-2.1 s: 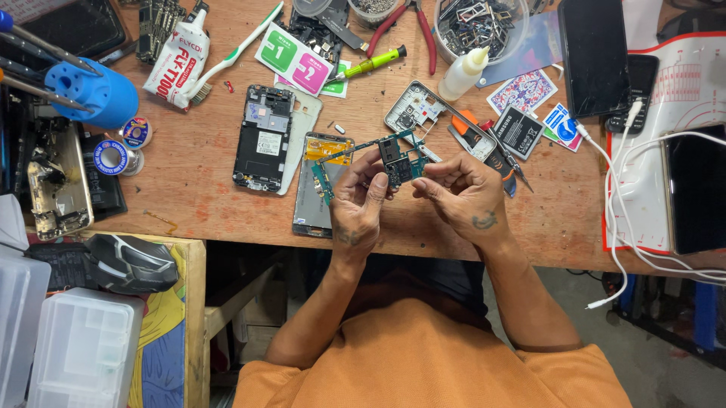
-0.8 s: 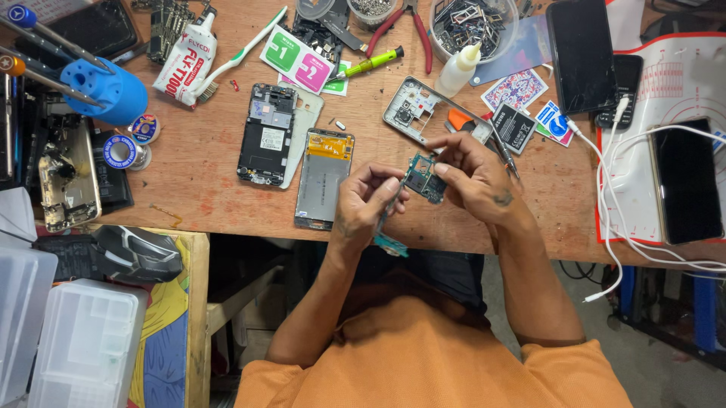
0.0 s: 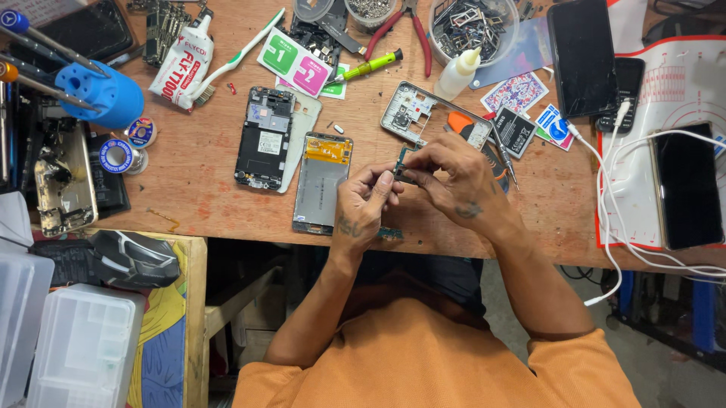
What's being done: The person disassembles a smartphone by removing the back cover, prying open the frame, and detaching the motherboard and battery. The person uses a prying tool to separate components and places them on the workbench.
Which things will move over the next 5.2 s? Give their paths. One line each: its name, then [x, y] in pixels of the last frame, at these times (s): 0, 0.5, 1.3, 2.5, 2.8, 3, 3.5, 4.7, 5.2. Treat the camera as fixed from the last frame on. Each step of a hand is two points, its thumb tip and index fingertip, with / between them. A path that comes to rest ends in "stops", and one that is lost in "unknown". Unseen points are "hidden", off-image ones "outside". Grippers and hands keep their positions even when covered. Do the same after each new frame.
green phone motherboard: [405, 165] [402, 162] [401, 169] [399, 168] [399, 168] [401, 171] [411, 167] [371, 152] [380, 154]
left hand: [390, 175]/[400, 166] [389, 174]/[399, 164] [391, 175]/[401, 165] [392, 174]/[402, 162] [391, 174]/[399, 162] [393, 174]/[401, 162] [388, 171]/[397, 159] [354, 174]/[359, 160] [360, 173]/[365, 159]
right hand: [410, 175]/[411, 163] [408, 176]/[407, 163] [401, 178]/[411, 165] [407, 180]/[415, 167] [404, 176]/[407, 160] [408, 175]/[405, 164] [419, 154]/[422, 149] [420, 168]/[417, 163] [418, 184]/[415, 164]

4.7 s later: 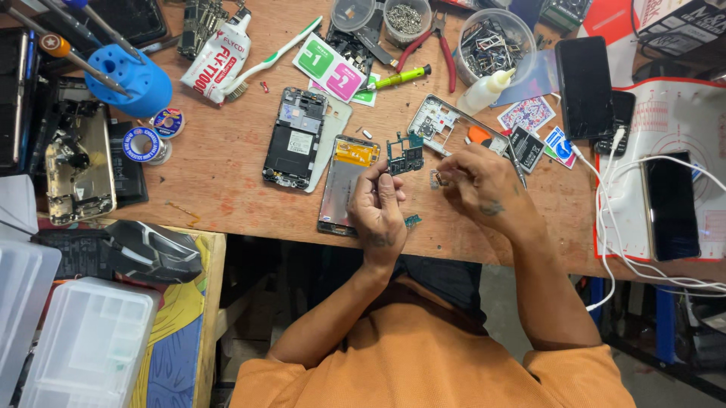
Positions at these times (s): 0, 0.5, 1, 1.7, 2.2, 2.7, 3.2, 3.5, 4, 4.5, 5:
green phone motherboard: [404, 155] [411, 158] [417, 158] [358, 177] [303, 184] [317, 182] [387, 145] [404, 148] [413, 144] [422, 136] [425, 136]
small metal shield: [439, 179] [441, 180] [443, 184] [411, 200] [475, 172] hidden hidden hidden hidden hidden hidden
left hand: [386, 175]/[391, 162] [391, 174]/[395, 161] [398, 172]/[400, 160] [338, 200]/[336, 186] [286, 208]/[284, 196] [300, 207]/[298, 195] [363, 165]/[363, 153] [380, 158]/[378, 144] [388, 152]/[390, 147] [392, 149]/[398, 137] [396, 156]/[398, 141]
right hand: [448, 173]/[445, 169] [443, 190]/[441, 170] [444, 192]/[450, 175] [417, 207]/[413, 192] [486, 170]/[479, 159] [489, 135]/[492, 137] [558, 223]/[557, 214] [443, 167]/[456, 139] [425, 166]/[436, 129] [428, 164]/[440, 128] [433, 162]/[446, 122]

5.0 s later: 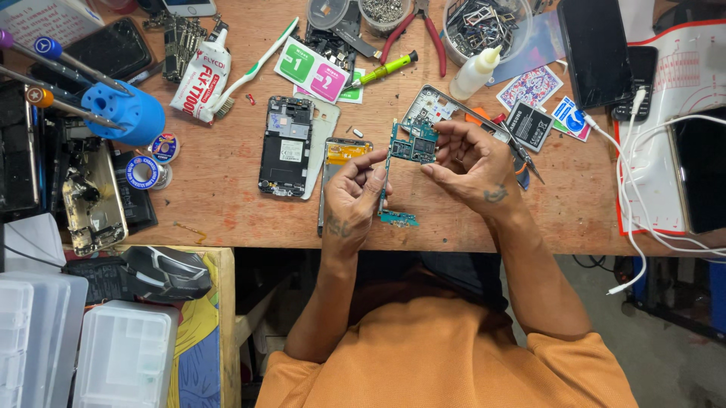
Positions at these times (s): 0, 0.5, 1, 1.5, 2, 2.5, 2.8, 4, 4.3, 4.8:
green phone motherboard: [413, 144] [385, 119] [381, 112] [380, 111] [375, 115] [371, 116] [371, 114] [224, 127] stops
left hand: [383, 170]/[386, 152] [366, 160]/[372, 147] [364, 157]/[367, 142] [364, 158]/[367, 144] [362, 157]/[366, 144] [359, 157]/[357, 145] [365, 157]/[355, 144] [201, 152]/[198, 146] [214, 163]/[179, 151] [300, 159]/[251, 131]
right hand: [425, 170]/[435, 126] [428, 160]/[437, 137] [406, 204]/[404, 185] [410, 202]/[407, 184] [411, 202]/[406, 185] [405, 199]/[402, 184] [402, 194]/[399, 180] [395, 193]/[397, 180] [395, 194]/[398, 179] [398, 190]/[399, 174]

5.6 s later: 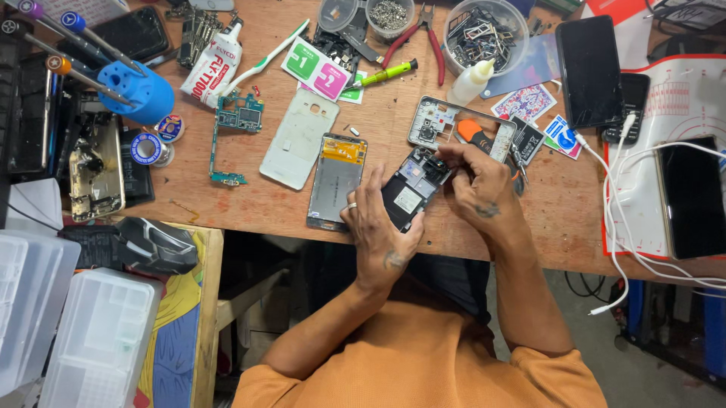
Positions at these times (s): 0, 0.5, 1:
phone display panel with orange flex: [337, 181] [326, 167] [325, 167]
left hand: [422, 216]/[378, 164] [409, 214]/[386, 161] [402, 226]/[397, 170]
right hand: [456, 167]/[441, 146] [441, 190]/[446, 156] [433, 191]/[436, 163]

